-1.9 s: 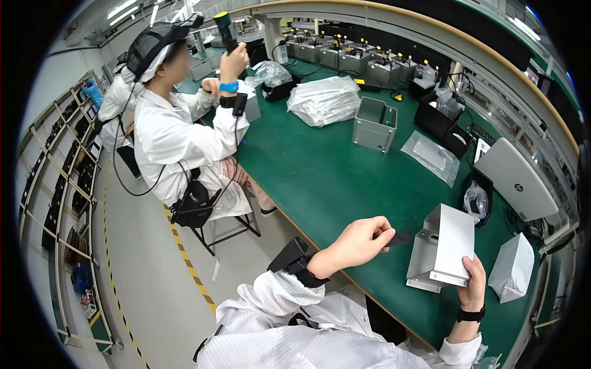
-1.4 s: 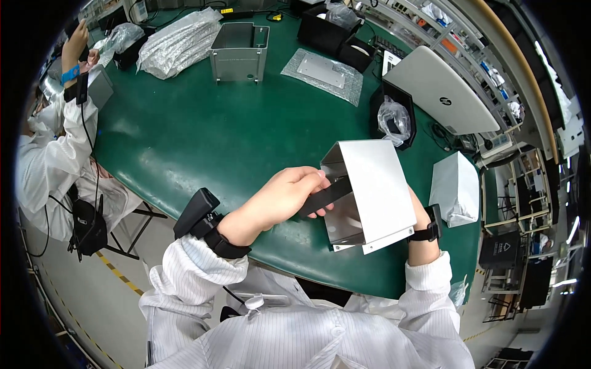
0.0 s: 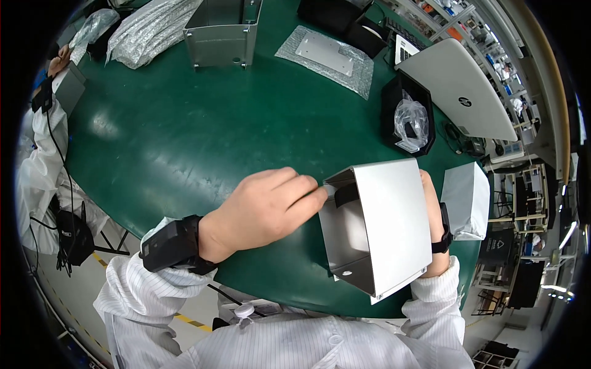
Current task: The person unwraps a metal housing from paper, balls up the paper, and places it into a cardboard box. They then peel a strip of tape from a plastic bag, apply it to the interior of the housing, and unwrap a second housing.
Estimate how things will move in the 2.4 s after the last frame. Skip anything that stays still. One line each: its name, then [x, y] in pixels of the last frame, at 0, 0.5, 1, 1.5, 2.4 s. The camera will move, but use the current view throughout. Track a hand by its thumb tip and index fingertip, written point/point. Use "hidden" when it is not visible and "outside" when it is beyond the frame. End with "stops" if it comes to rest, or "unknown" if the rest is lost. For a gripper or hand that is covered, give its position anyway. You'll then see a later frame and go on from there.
left hand: [304, 201]/[318, 191] [317, 211]/[327, 207] [343, 39]/[347, 23] [310, 214]/[327, 210] [314, 202]/[325, 199]
right hand: [385, 181]/[381, 182] [388, 188]/[383, 190] [389, 186]/[383, 179] [387, 181]/[379, 183] [379, 201]/[384, 202]

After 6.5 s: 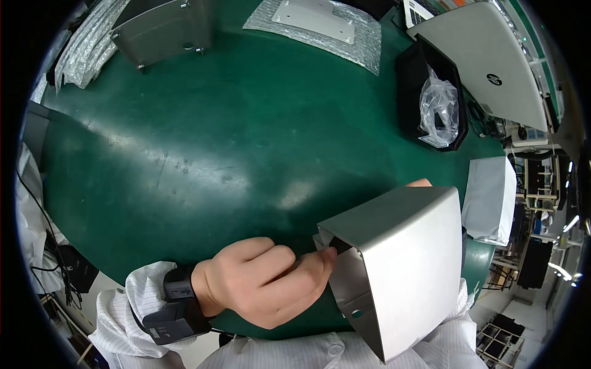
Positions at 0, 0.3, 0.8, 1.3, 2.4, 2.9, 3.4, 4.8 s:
silver metal housing: [395, 268] [400, 273] [402, 272] [403, 273] [414, 267] [410, 268] hidden hidden
black tape strip: [340, 245] [338, 244] [340, 245] [339, 244] [353, 237] [350, 238] [340, 246] [337, 244]
left hand: [307, 257]/[317, 262] [305, 254]/[310, 259] [306, 254]/[312, 254] [304, 255]/[310, 254] [308, 254]/[320, 251] [309, 252]/[320, 250] [303, 256]/[310, 261] [303, 254]/[309, 253]
right hand: [404, 222]/[401, 203] [397, 216]/[391, 196] [400, 211]/[389, 193] [414, 208]/[398, 194] [435, 201]/[416, 194] [444, 208]/[428, 201] unknown

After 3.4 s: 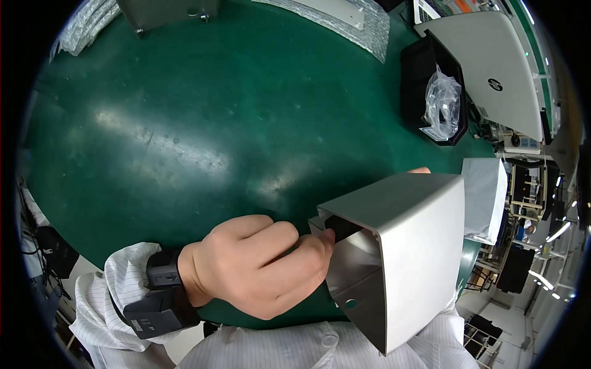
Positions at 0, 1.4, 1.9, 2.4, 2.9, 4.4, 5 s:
silver metal housing: hidden hidden hidden hidden [395, 261] [395, 260] [409, 255]
black tape strip: [343, 229] [339, 227] [339, 228] [339, 228] [337, 230] [336, 230] [355, 219]
left hand: [302, 239]/[311, 245] [303, 236]/[310, 235] [301, 243]/[322, 231] [301, 239]/[311, 238] [301, 240]/[309, 241] unknown

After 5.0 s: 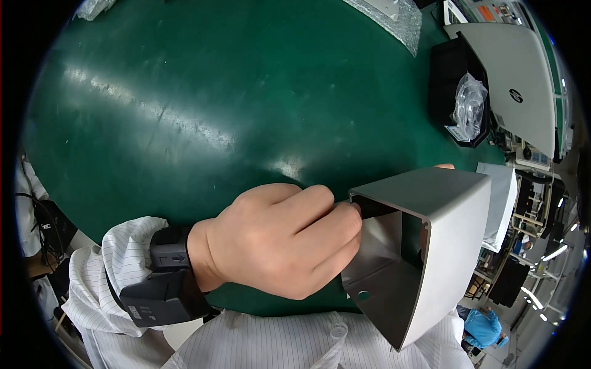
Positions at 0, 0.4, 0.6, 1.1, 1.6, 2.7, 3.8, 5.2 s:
silver metal housing: [420, 251] [423, 250] [424, 251] [429, 253] [434, 256] [438, 256] [437, 255] [428, 262]
black tape strip: [375, 208] [382, 208] [383, 207] [393, 206] [395, 209] [381, 208] [382, 210] [392, 206]
left hand: [326, 217]/[346, 216] [321, 218]/[347, 208] [322, 218]/[343, 210] [338, 219]/[360, 204] [337, 225]/[355, 211] [341, 229]/[360, 208] [344, 230]/[368, 207] [343, 234]/[373, 211]
right hand: [407, 195]/[414, 176] [411, 195]/[421, 175] [415, 195]/[426, 175] [425, 188]/[437, 171] [420, 189]/[436, 176] [438, 194]/[453, 174] [423, 189]/[439, 175] [446, 197]/[461, 182]

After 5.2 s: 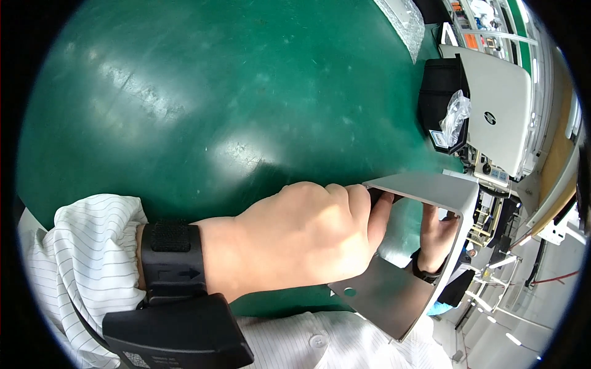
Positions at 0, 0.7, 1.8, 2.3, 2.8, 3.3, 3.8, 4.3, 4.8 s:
silver metal housing: [411, 251] [412, 248] [411, 246] [412, 245] [413, 245] [413, 245] [410, 244] [403, 241] [401, 240]
black tape strip: [377, 196] [392, 205] hidden hidden hidden hidden hidden [366, 201] [369, 198]
left hand: [339, 219]/[372, 196] [337, 208]/[371, 195] [331, 215]/[362, 200] [336, 216]/[359, 205] [340, 218]/[360, 208] [342, 217]/[364, 206] [343, 218]/[369, 207] [342, 216]/[385, 168] [337, 211]/[379, 177]

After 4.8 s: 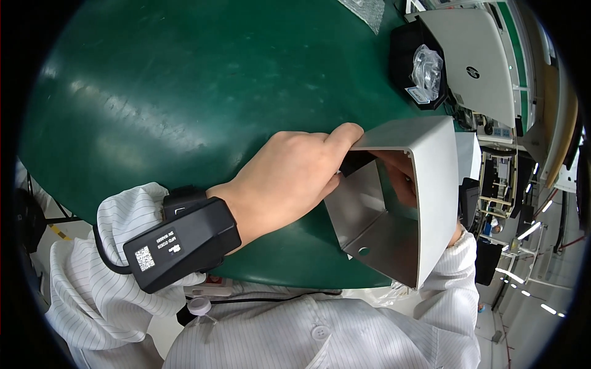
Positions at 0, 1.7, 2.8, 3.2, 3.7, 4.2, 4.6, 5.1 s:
silver metal housing: [399, 198] [378, 165] [389, 180] [389, 181] [390, 184] [388, 184] [383, 173] [320, 179]
black tape strip: [356, 161] hidden [379, 122] [378, 120] [375, 128] [369, 130] [360, 122] [402, 123]
left hand: [321, 173]/[351, 131] [361, 116]/[351, 111] [374, 141]/[347, 127] [372, 144]/[348, 126] [345, 144]/[343, 123] [339, 149]/[353, 127] [319, 141]/[337, 119] [344, 95]/[341, 96]
right hand: [394, 184]/[393, 174] [377, 117]/[364, 100] [359, 108]/[361, 88] [358, 114]/[362, 90] [383, 145]/[392, 116] [371, 148]/[382, 111] [378, 135]/[372, 122] [399, 142]/[403, 134]

